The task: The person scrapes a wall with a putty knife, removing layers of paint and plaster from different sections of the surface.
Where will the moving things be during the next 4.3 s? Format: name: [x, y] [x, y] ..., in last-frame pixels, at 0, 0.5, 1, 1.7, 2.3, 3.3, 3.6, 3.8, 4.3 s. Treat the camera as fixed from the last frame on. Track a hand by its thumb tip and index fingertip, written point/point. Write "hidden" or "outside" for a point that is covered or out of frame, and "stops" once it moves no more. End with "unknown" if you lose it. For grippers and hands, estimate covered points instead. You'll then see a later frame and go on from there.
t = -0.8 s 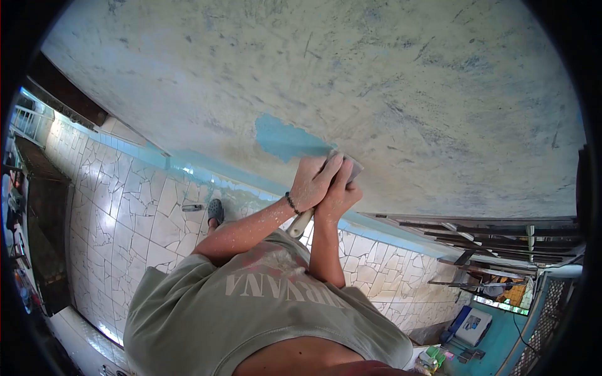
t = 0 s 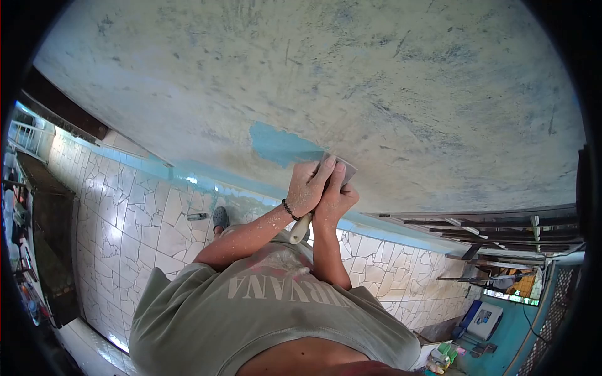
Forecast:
putty knife with cream handle: [322, 197] [322, 198] [319, 198] [322, 195] [315, 198] [318, 198] [315, 196] [331, 205] [339, 199]
left hand: [332, 159]/[328, 178] [334, 155]/[328, 174] [332, 157]/[322, 176] [337, 151]/[329, 170] [325, 154]/[323, 171] [329, 160]/[333, 170] [325, 159]/[326, 170] [347, 164]/[340, 176] [355, 164]/[346, 178]
right hand: [340, 166]/[323, 179] [342, 164]/[324, 182] [339, 164]/[322, 182] [345, 159]/[327, 180] [335, 160]/[320, 180] [340, 163]/[325, 175] [337, 163]/[323, 173] [356, 169]/[338, 179] [365, 171]/[345, 181]

